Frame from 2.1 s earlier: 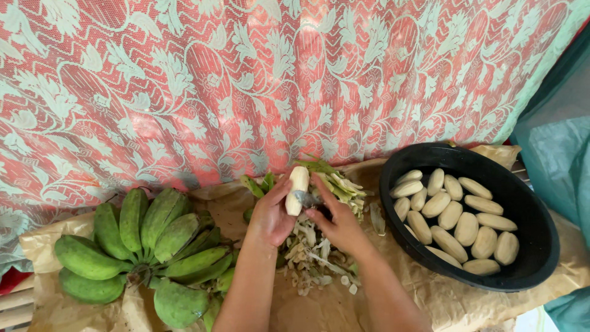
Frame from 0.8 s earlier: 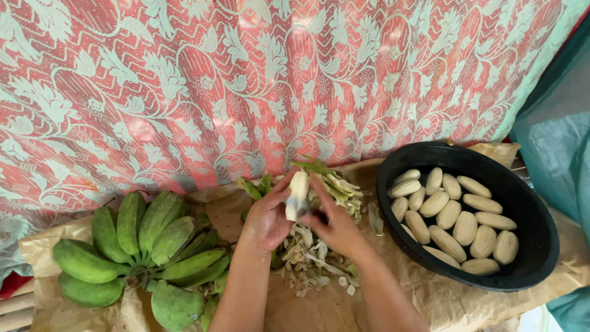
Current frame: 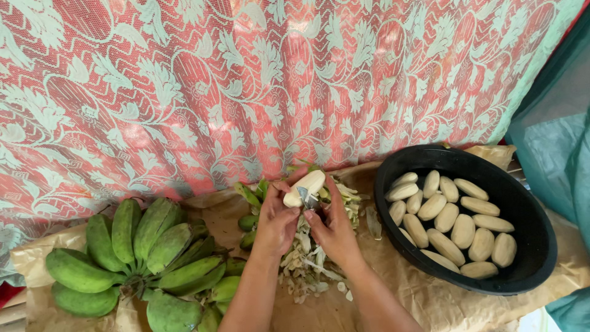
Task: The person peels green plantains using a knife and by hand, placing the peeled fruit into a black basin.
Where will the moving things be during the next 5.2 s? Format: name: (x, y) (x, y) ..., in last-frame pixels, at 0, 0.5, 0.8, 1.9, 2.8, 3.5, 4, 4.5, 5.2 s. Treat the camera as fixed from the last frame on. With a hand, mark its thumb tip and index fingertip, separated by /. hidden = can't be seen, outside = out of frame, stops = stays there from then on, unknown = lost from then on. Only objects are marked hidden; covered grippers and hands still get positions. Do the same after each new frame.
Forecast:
peeled plantain: (304, 188) (300, 188) (299, 189) (301, 186) (301, 193) (303, 188) (293, 193) (287, 193) (297, 200)
small knife with yellow handle: (309, 203) (306, 202) (315, 197) (306, 203) (318, 195) (298, 210) (310, 201) (299, 212) (302, 208)
left hand: (300, 210)/(288, 192) (292, 206)/(283, 192) (289, 202)/(280, 190) (284, 195)/(293, 172) (285, 200)/(298, 181) (286, 189)/(299, 174) (279, 189)/(286, 179) (281, 188)/(285, 178) (288, 190)/(303, 184)
right hand: (307, 213)/(326, 176) (305, 214)/(321, 176) (315, 202)/(321, 178) (302, 214)/(326, 172) (318, 208)/(322, 179) (296, 222)/(327, 174) (311, 214)/(316, 178) (299, 225)/(317, 179) (304, 223)/(315, 180)

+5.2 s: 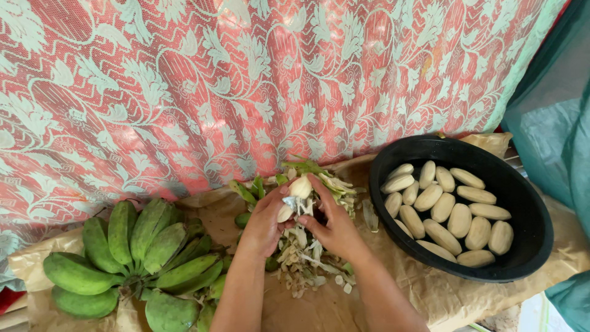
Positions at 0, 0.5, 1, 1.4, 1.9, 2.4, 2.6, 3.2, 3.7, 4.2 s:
peeled plantain: (294, 197) (290, 201) (282, 191) (283, 191) (288, 193) (289, 179) (296, 185) (293, 185) (295, 187) (290, 186)
small knife with yellow handle: (299, 206) (308, 198) (320, 196) (285, 217) (311, 194) (307, 199) (314, 196) (316, 195) (315, 194) (323, 202)
left hand: (284, 188)/(299, 182) (281, 190)/(295, 182) (268, 184)/(282, 177) (272, 187)/(281, 172) (278, 186)/(289, 172) (292, 192)/(276, 172) (300, 195)/(287, 181) (300, 197)/(282, 175) (301, 197)/(286, 180) (293, 198)/(278, 176)
right hand: (301, 220)/(311, 177) (307, 211)/(305, 180) (313, 202)/(313, 172) (291, 234)/(298, 184) (309, 207)/(324, 171) (303, 207)/(311, 180) (311, 202)/(318, 178) (313, 201)/(316, 178) (310, 203)/(316, 178) (324, 198)/(318, 179)

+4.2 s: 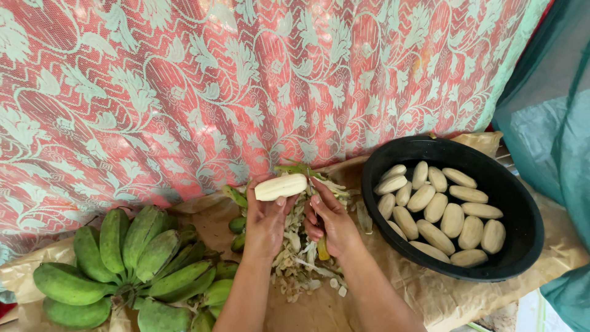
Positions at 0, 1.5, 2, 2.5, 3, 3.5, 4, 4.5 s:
peeled plantain: (280, 187) (280, 207) (284, 213) (248, 194) (279, 190) (282, 192) (278, 190) (260, 192)
small knife with yellow handle: (314, 203) (285, 213) (296, 203) (293, 215) (287, 204) (292, 200) (300, 195) (309, 197)
left hand: (283, 200)/(269, 178) (269, 189)/(281, 182) (275, 192)/(287, 186) (224, 192)/(226, 177) (271, 194)/(264, 179) (273, 196)/(268, 183) (270, 195)/(263, 182) (237, 188)/(250, 176)
right hand: (316, 198)/(310, 179) (285, 230)/(293, 182) (297, 217)/(296, 188) (288, 218)/(283, 206) (290, 218)/(306, 181) (293, 209)/(307, 174) (297, 207)/(300, 178) (308, 204)/(302, 179)

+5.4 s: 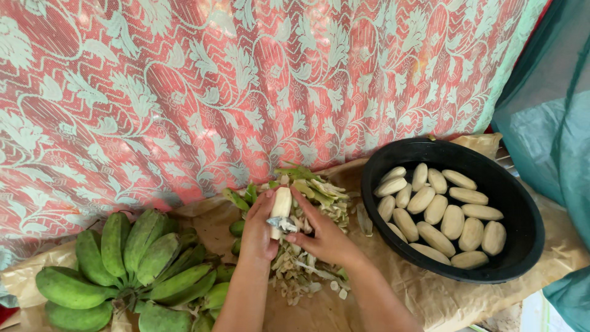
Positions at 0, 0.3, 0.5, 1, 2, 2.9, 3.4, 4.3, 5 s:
peeled plantain: (280, 211) (283, 216) (283, 219) (267, 210) (277, 216) (280, 216) (274, 206) (281, 218) (271, 209)
small knife with yellow handle: (284, 224) (298, 214) (301, 205) (294, 215) (297, 202) (295, 202) (279, 222) (286, 219) (271, 234)
left hand: (270, 195)/(281, 189) (276, 197)/(287, 191) (280, 198)/(288, 193) (255, 192)/(271, 184) (271, 196)/(281, 192) (277, 198)/(282, 199) (265, 195)/(275, 188) (276, 202)/(282, 196) (262, 195)/(270, 194)
right hand: (288, 238)/(293, 188) (296, 226)/(295, 192) (299, 218)/(294, 193) (295, 231)/(294, 194) (296, 214)/(295, 190) (298, 219)/(296, 196) (284, 236)/(293, 189) (288, 232)/(293, 190) (279, 247)/(286, 193)

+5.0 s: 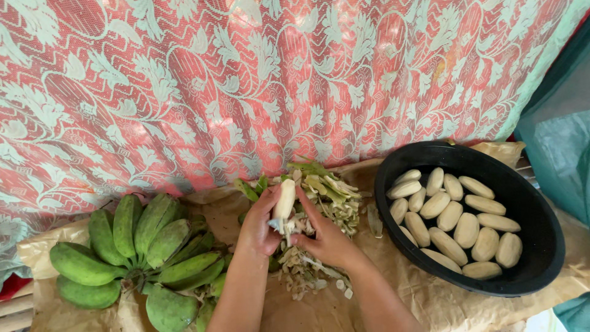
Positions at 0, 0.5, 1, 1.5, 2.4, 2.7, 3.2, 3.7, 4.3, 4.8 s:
peeled plantain: (284, 203) (286, 204) (288, 206) (271, 188) (281, 188) (270, 196) (278, 198) (287, 204) (286, 209) (290, 214)
small knife with yellow handle: (283, 228) (322, 204) (318, 203) (291, 210) (313, 208) (315, 204) (283, 226) (293, 220) (312, 202) (303, 208)
left hand: (275, 189)/(284, 188) (276, 189)/(292, 189) (276, 190)/(290, 187) (262, 189)/(251, 180) (274, 191)/(263, 176) (251, 182)/(268, 169) (267, 186)/(275, 175) (279, 190)/(289, 181) (278, 191)/(290, 185) (285, 193)/(297, 192)
right hand: (290, 242)/(300, 188) (321, 206)/(312, 181) (313, 208)/(312, 182) (289, 221)/(300, 191) (309, 206)/(307, 187) (309, 214)/(307, 184) (290, 241)/(291, 196) (293, 232)/(305, 184) (311, 215)/(310, 187) (306, 222)/(311, 200)

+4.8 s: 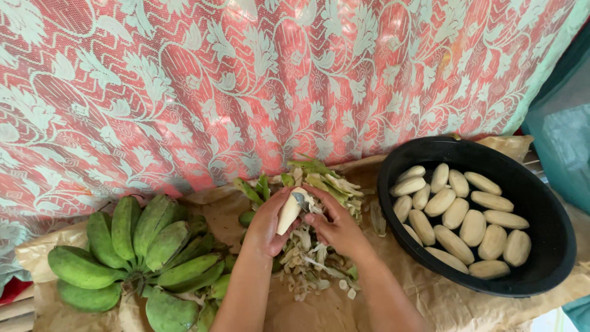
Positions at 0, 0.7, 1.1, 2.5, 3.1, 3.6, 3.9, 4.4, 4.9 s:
peeled plantain: (290, 211) (291, 214) (291, 212) (394, 179) (404, 217) stops
small knife with yellow handle: (304, 205) (310, 204) (312, 200) (306, 196) (322, 204) (291, 214) (307, 217) (292, 227) (286, 208)
single green plantain: (220, 287) (220, 287) (220, 287) (220, 287) (220, 287) (225, 270) (190, 218) (181, 196) (248, 192)
small cluster of green plantains: (206, 316) (206, 316) (206, 316) (206, 316) (206, 316) (237, 312) (232, 231) (253, 238) (261, 267)
left hand: (285, 190)/(297, 188) (287, 193)/(293, 192) (285, 193)/(293, 192) (397, 194)/(388, 164) (256, 201)/(255, 181) (225, 289)/(228, 255) (202, 228)/(181, 201) (172, 193)/(159, 183) (241, 192)/(235, 186)
right hand: (307, 219)/(312, 197) (310, 216)/(305, 190) (312, 213)/(306, 191) (308, 209)/(314, 188) (318, 205)/(315, 186) (294, 225)/(297, 193) (298, 224)/(296, 199) (276, 245)/(282, 225) (287, 217)/(280, 199)

